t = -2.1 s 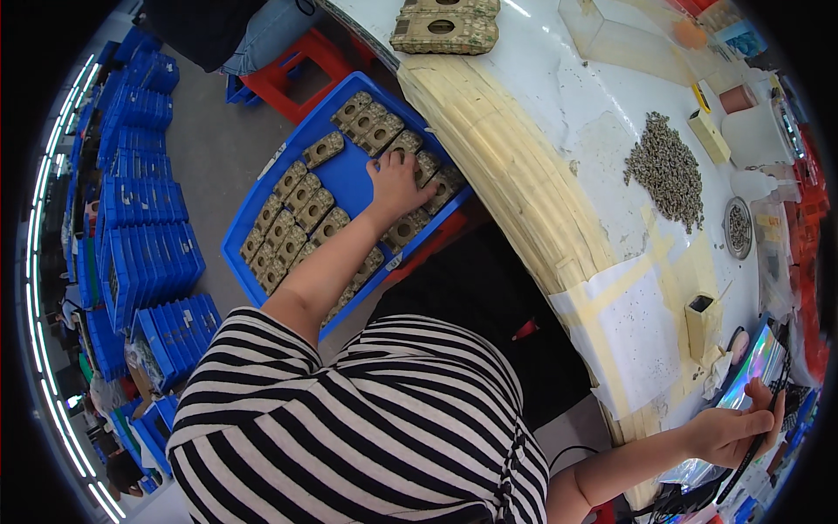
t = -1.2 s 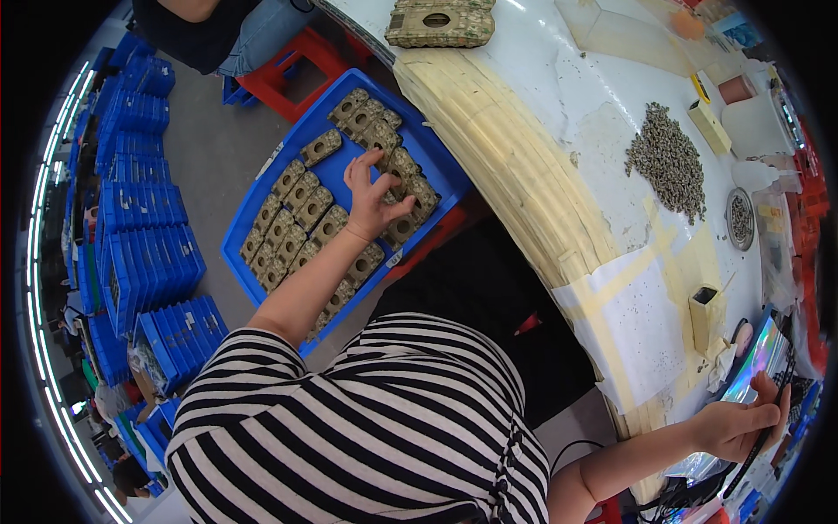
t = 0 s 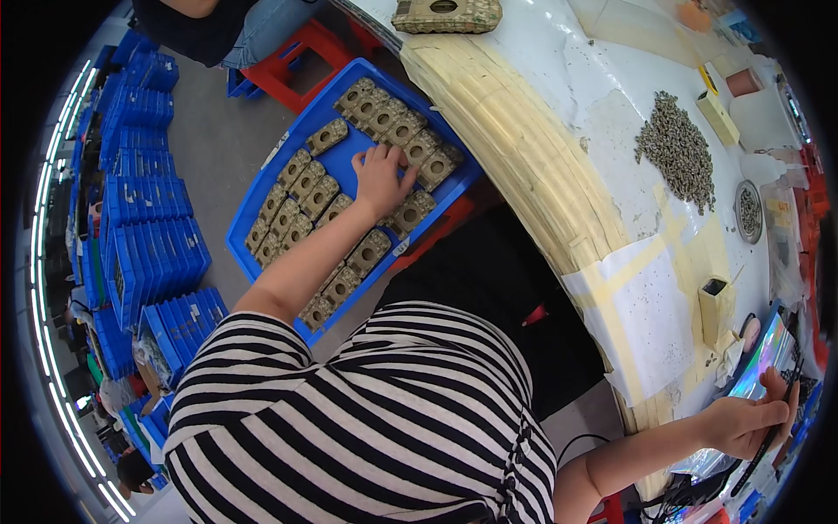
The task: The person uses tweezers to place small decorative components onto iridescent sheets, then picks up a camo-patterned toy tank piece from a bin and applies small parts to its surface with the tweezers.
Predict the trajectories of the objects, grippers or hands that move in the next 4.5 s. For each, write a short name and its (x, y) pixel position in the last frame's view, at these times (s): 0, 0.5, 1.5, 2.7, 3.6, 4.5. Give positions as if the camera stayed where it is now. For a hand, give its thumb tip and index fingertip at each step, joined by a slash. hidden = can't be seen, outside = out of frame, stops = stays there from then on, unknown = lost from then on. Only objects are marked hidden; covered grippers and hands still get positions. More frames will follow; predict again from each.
black tweezers: (769, 436) (766, 437) (767, 440) (767, 437) (766, 438) (755, 413)
camo toy tank hull: (327, 135) (327, 135) (327, 135) (327, 135) (318, 122) (551, 122)
pair of camo toy tank hulls: (409, 212) (406, 206) (395, 197) (357, 163) (349, 146) hidden
left hand: (418, 176)/(402, 166) (411, 226)/(407, 212) (401, 237)/(389, 217) (359, 188)/(346, 178) (338, 108)/(328, 104) (551, 183)/(568, 87)
right hand: (784, 416)/(794, 384) (784, 415)/(793, 386) (783, 418)/(793, 390) (785, 416)/(793, 384) (780, 422)/(792, 392) (781, 389)/(780, 384)

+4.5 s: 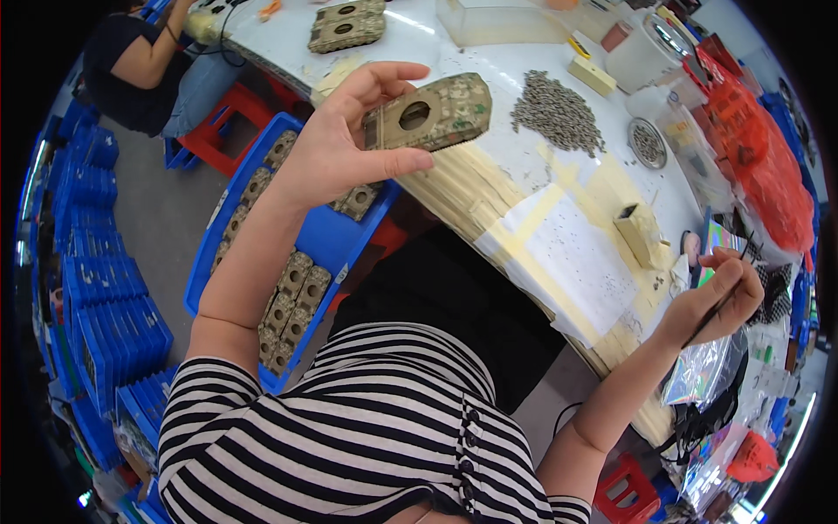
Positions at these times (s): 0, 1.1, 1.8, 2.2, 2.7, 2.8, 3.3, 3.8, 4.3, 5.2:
black tweezers: (720, 301) (685, 313) (717, 327) (705, 288) (703, 286) (705, 291) (714, 315) (673, 319) (627, 299) (625, 286)
camo toy tank hull: (427, 115) (652, 183) (649, 190) (648, 203) (648, 206) (648, 206) (648, 199) (654, 179) (658, 179) (660, 176)
thin glue applicator stick: hidden hidden (718, 273) (694, 236) (691, 235) (695, 241) (713, 267) (667, 246) stops
left hand: (433, 157)/(433, 85) (652, 140)/(664, 170) (657, 149)/(660, 170) (659, 160)/(665, 180) (661, 162)/(665, 182) (661, 161)/(665, 182) (660, 154)/(664, 177) (659, 136)/(665, 160) (657, 136)/(667, 164) (669, 144)/(672, 165)
right hand: (737, 266)/(734, 265) (685, 267)/(694, 258) (707, 272)/(718, 272) (703, 246)/(701, 244) (696, 241)/(697, 243) unknown

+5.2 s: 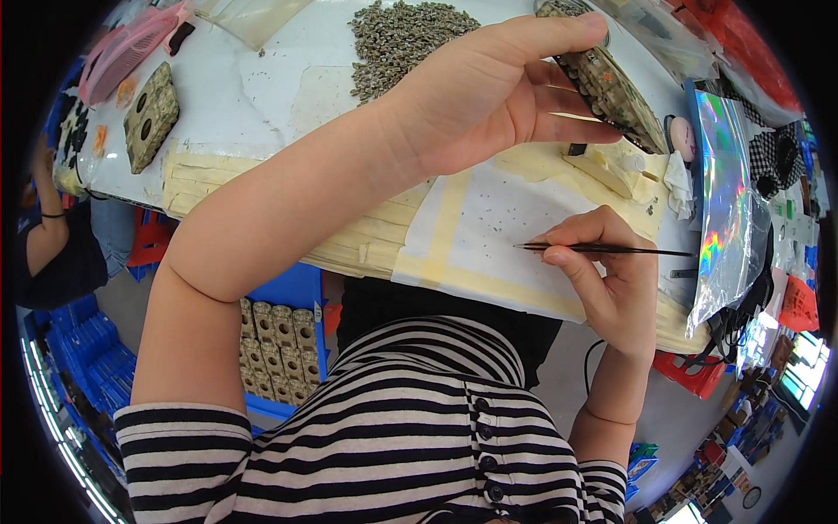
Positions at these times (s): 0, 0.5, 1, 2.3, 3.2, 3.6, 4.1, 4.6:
black tweezers: (602, 248) (606, 248) (748, 292) hidden (712, 259) stops
left hand: (602, 27)/(619, 53) (582, 13)/(612, 48) (578, 17)/(597, 31) (606, 43)/(588, 37) unknown
right hand: (546, 251)/(553, 244) (550, 251)/(557, 244) (725, 266)/(724, 251) unknown

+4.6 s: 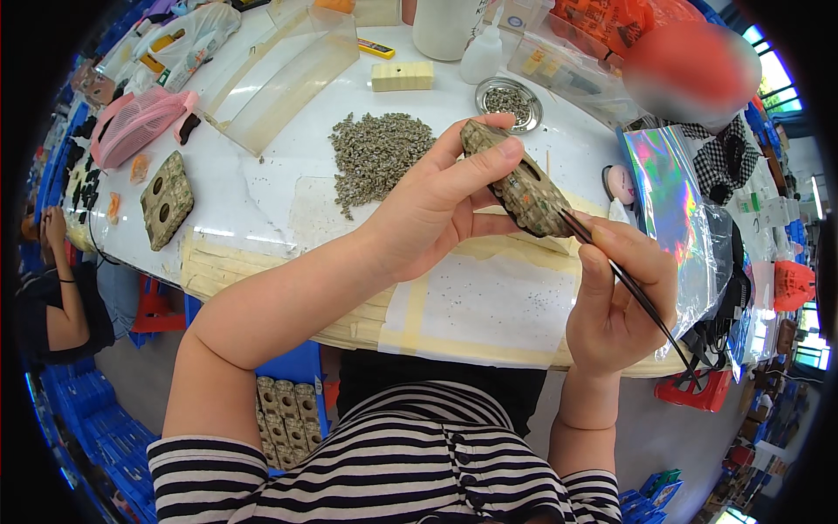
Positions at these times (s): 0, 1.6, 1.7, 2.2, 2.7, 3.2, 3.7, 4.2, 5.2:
black tweezers: (628, 283) (627, 284) (627, 284) (626, 288) (625, 288) (624, 290) (617, 294) (613, 297) (607, 302)
right hand: (565, 245)/(596, 236) (563, 244)/(593, 237) (563, 244)/(593, 237) (562, 245)/(592, 237) (559, 245)/(591, 235) (558, 247)/(593, 236) (551, 250)/(589, 238) (548, 251)/(586, 239) (543, 251)/(585, 240)

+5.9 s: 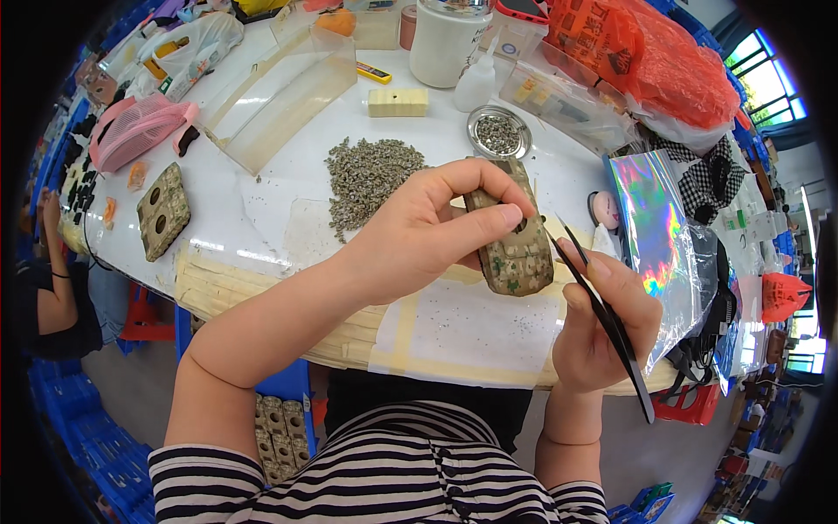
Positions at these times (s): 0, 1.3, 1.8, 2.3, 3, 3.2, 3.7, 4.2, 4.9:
black tweezers: (606, 314) (609, 297) (597, 308) (621, 289) (624, 270) stops
camo toy tank hull: (511, 228) (505, 245) stops
left hand: (515, 212)/(525, 213) (522, 235)/(519, 238) (514, 239)/(515, 237) (516, 240)/(519, 238) stops
right hand: (546, 289)/(595, 265) (562, 279)/(591, 256) (537, 281)/(574, 260) (587, 275)/(607, 256) (600, 257)/(594, 248) (599, 255)/(592, 249) (599, 255)/(592, 251) (598, 257)/(591, 249) (608, 260)/(599, 255)

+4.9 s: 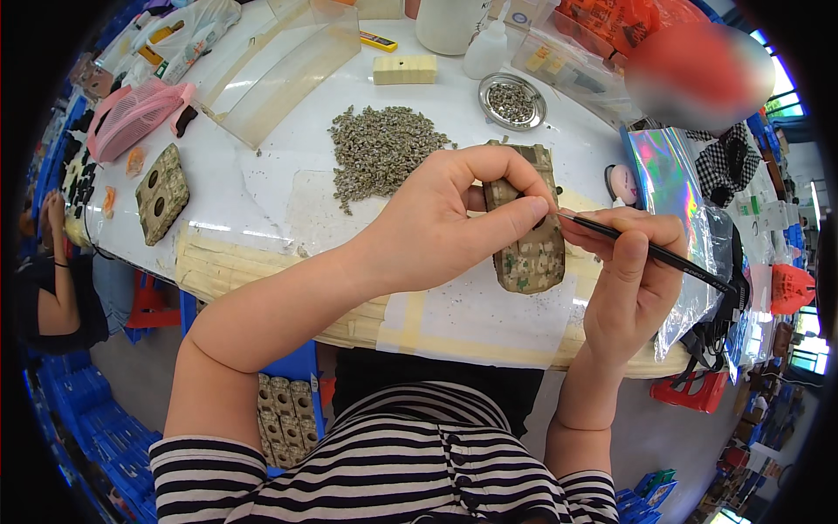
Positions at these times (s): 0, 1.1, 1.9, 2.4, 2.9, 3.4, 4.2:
black tweezers: (652, 249) (642, 264) (643, 259) (645, 262) (629, 275) (618, 278) (615, 281)
camo toy tank hull: (524, 219) (524, 218) (524, 218) (524, 215) (516, 192) (515, 194) hidden
left hand: (537, 212)/(540, 209) (538, 208)/(539, 207) (539, 208)/(540, 207) (534, 198)/(538, 197) (517, 191)/(536, 156) (520, 195)/(535, 156) unknown
right hand: (632, 234)/(622, 228) (606, 244)/(609, 226) (609, 238)/(612, 223) (613, 245)/(615, 228) (573, 252)/(588, 239) (556, 252)/(577, 237) (549, 253)/(577, 241)

